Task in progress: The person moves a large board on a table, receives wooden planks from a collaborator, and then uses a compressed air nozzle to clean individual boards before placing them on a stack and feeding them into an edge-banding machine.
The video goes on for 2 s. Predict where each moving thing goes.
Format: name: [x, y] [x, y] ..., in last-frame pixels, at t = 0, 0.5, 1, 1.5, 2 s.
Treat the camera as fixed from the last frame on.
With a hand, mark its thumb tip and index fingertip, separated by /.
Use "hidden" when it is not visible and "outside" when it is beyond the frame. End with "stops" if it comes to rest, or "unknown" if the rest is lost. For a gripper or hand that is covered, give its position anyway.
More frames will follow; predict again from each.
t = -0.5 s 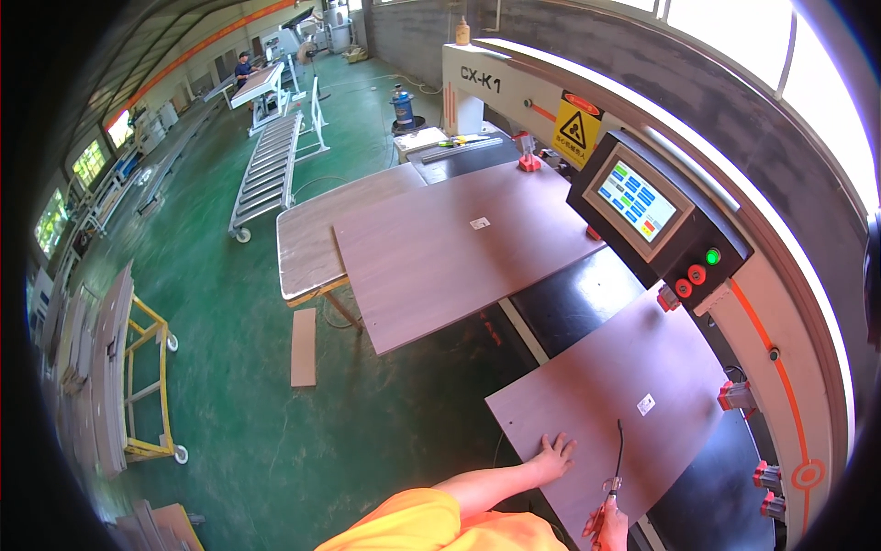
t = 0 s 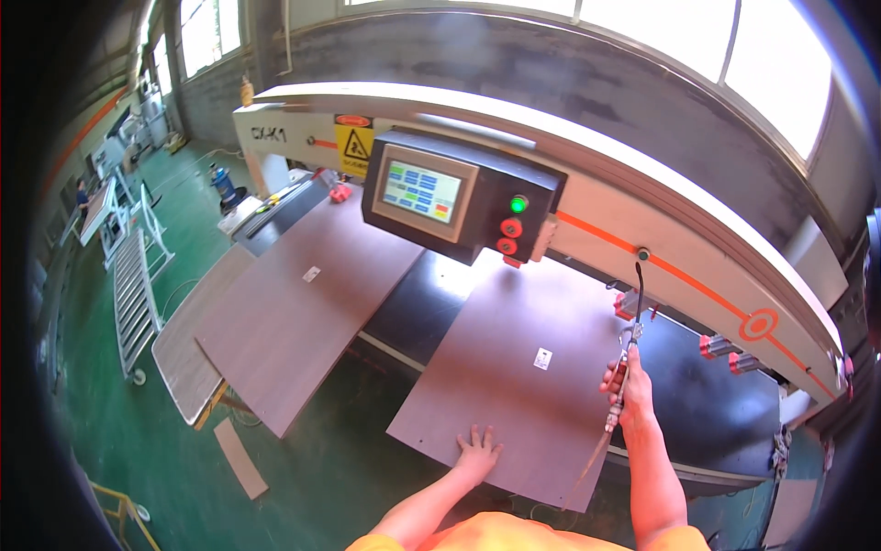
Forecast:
compressed air blow gun: [632, 337] [630, 351] [610, 432] [644, 419] [566, 447]
left hand: [480, 468]/[501, 443] [476, 468]/[497, 445] [474, 472]/[489, 449] [325, 460]/[304, 460] [280, 415]/[271, 415]
right hand: [636, 350]/[613, 370] [633, 361]/[618, 384] [622, 433]/[619, 453] [640, 425]/[644, 424] [425, 423]/[427, 414]

